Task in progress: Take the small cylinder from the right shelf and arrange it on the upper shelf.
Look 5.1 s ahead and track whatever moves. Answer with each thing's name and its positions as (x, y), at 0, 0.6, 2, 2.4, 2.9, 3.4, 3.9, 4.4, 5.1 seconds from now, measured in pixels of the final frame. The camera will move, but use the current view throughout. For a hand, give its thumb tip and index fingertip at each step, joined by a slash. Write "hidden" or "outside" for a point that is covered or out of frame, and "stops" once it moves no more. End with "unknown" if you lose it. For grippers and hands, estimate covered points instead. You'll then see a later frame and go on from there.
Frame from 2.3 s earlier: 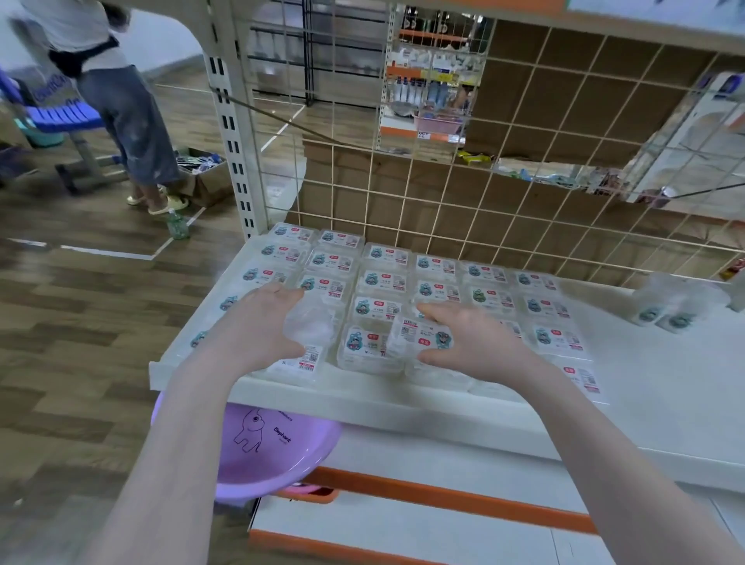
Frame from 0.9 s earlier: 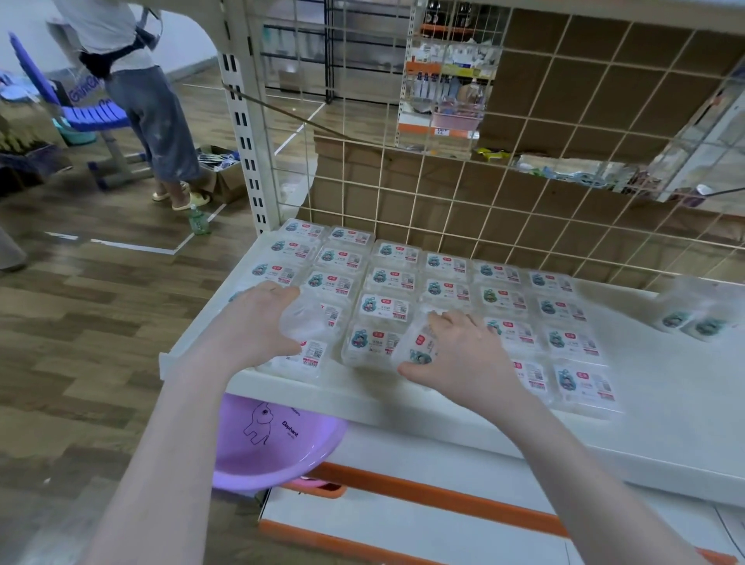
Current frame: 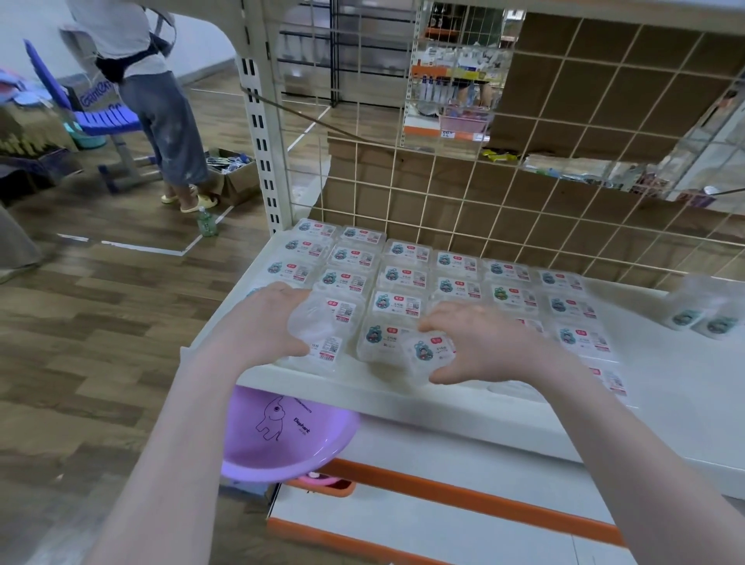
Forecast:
small clear plastic box with label: (428, 352) (375, 370) stops
small clear plastic box with label: (312, 319) (297, 318) (312, 326) (373, 333) (457, 353) (469, 347) (452, 326) (450, 336) (461, 337)
left hand: (307, 344)/(312, 286) (292, 346)/(296, 288) (298, 348)/(316, 290) (359, 358)/(368, 309) (443, 368)/(455, 311) (464, 342)/(467, 327) (458, 335)/(455, 288) (438, 357)/(464, 294) (476, 370)/(444, 313)
right hand: (424, 369)/(411, 323) (359, 382)/(372, 339) (408, 376)/(419, 342) (486, 353)/(493, 324) (523, 365)/(529, 345) (526, 365)/(533, 347) stops

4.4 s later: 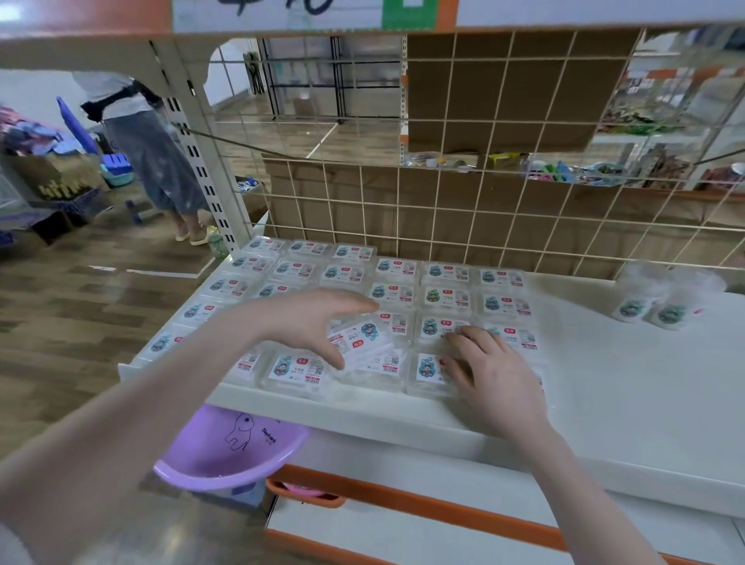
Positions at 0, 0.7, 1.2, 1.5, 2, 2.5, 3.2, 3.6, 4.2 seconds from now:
small clear plastic box with label: (361, 341) (376, 342) (377, 357) (381, 361) (378, 376) (375, 401) (372, 382) (372, 384) (365, 385)
left hand: (346, 362)/(380, 299) (384, 373)/(366, 318) (366, 379)/(407, 317) (371, 377)/(412, 328) (373, 399)/(390, 341) (371, 429)/(391, 365) (364, 410)/(388, 344) (373, 408)/(385, 347) (358, 389)/(375, 342)
right hand: (449, 362)/(453, 344) (452, 362)/(455, 344) (451, 363)/(454, 344) (452, 365)/(455, 345) (453, 365)/(455, 345) (451, 365)/(456, 348) (450, 365)/(456, 346) (451, 366)/(459, 344) (479, 401)/(495, 380)

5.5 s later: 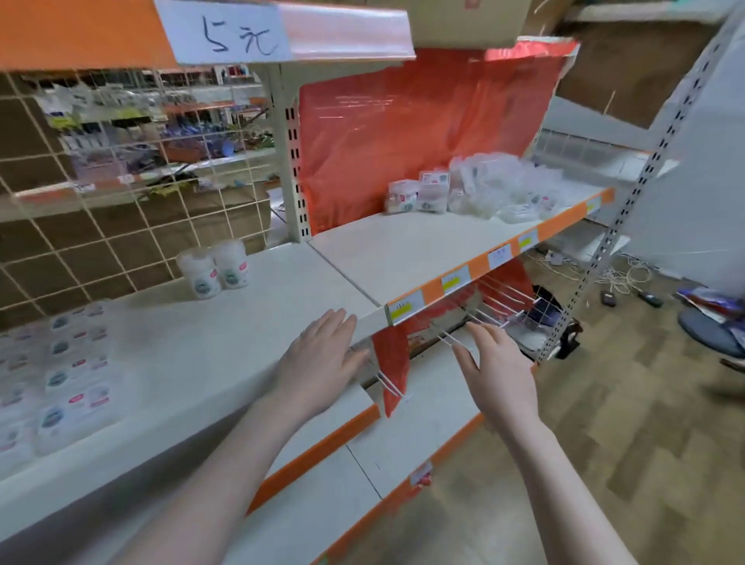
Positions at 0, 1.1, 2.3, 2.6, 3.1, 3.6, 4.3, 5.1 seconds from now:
small clear plastic box with label: hidden (522, 209) (531, 204) (548, 196) (559, 198) (559, 198) (562, 199) (511, 203)
small clear plastic box with label: hidden hidden (500, 195) (504, 192) (515, 205) (519, 213) (517, 218) (460, 232)
left hand: (369, 340)/(355, 303) (479, 219)/(462, 203) (503, 201)/(487, 189) (513, 201)/(501, 189) (524, 215)/(516, 205) (524, 218)/(517, 210) (526, 221)/(508, 203) (472, 239)/(448, 216)
right hand: (457, 342)/(468, 323) (530, 225)/(529, 214) (529, 219)/(526, 201) (548, 211)/(549, 194) (557, 211)/(560, 199) (557, 212)/(559, 200) (560, 214)/(562, 198) (511, 219)/(505, 194)

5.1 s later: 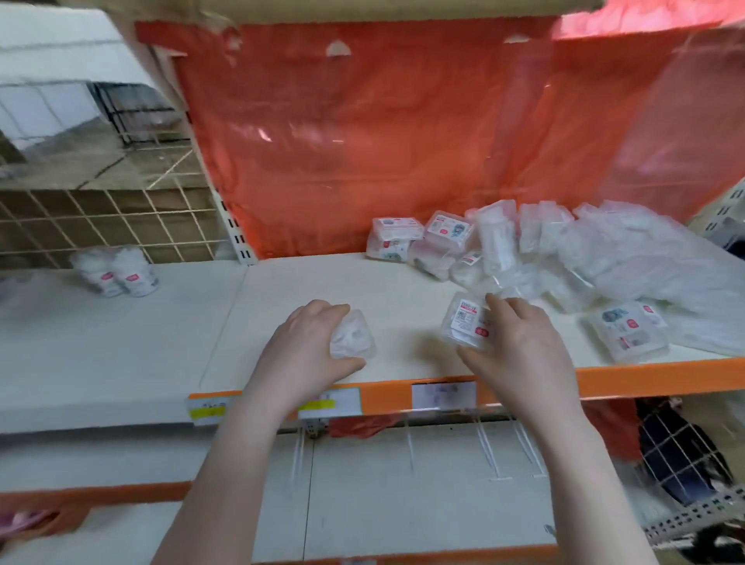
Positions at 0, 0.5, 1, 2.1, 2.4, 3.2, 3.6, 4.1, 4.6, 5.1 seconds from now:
small clear plastic box with label: (468, 320) (121, 403) outside outside outside outside outside outside outside outside
small clear plastic box with label: (352, 335) outside outside outside outside outside outside outside outside outside
left hand: (363, 356)/(352, 301) outside outside outside outside outside outside outside outside outside
right hand: (468, 346)/(488, 294) (124, 422)/(149, 360) outside outside outside outside outside outside outside outside

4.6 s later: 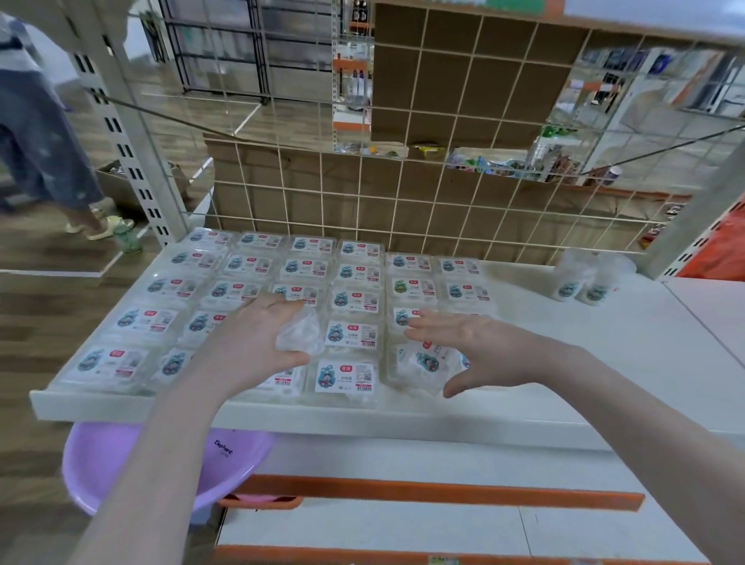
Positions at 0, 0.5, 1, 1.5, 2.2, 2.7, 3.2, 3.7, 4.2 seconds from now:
small clear plastic box with label: (426, 362) (429, 369) (417, 393) (413, 382) (426, 389) stops
small clear plastic box with label: (300, 332) (301, 335) (316, 335) (301, 341) (317, 354) (470, 339) (495, 351) (488, 341) (483, 334)
left hand: (312, 352)/(305, 294) (313, 354)/(306, 295) (326, 355)/(323, 294) (313, 364)/(314, 301) (327, 374)/(332, 307) (485, 357)/(472, 300) (500, 371)/(502, 314) (499, 314)/(501, 298) (497, 347)/(484, 303)
right hand: (435, 389)/(398, 325) (413, 393)/(416, 333) (389, 413)/(409, 364) (397, 420)/(411, 369) (472, 379)/(481, 351) (583, 358)/(576, 338) (580, 362)/(579, 347) stops

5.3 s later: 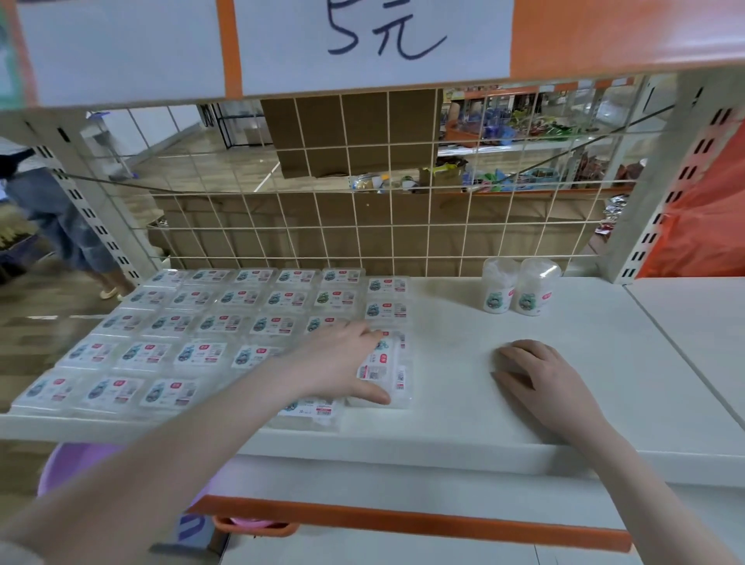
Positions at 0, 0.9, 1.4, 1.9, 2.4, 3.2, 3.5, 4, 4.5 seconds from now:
small clear plastic box with label: (378, 361) (382, 376) (393, 408) (386, 411) (377, 404) (374, 405) hidden hidden hidden
left hand: (391, 398)/(385, 327) (378, 400)/(401, 343) (406, 438)/(395, 377) (408, 439)/(401, 370) (392, 429)/(391, 365) (363, 415)/(376, 369) (411, 422)/(420, 369) outside/(740, 437) outside
right hand: (499, 375)/(503, 358) (498, 373)/(500, 356) (500, 375)/(501, 355) (499, 375)/(501, 355) (498, 375)/(500, 358) (510, 421)/(523, 419) (584, 472)/(608, 452) outside outside

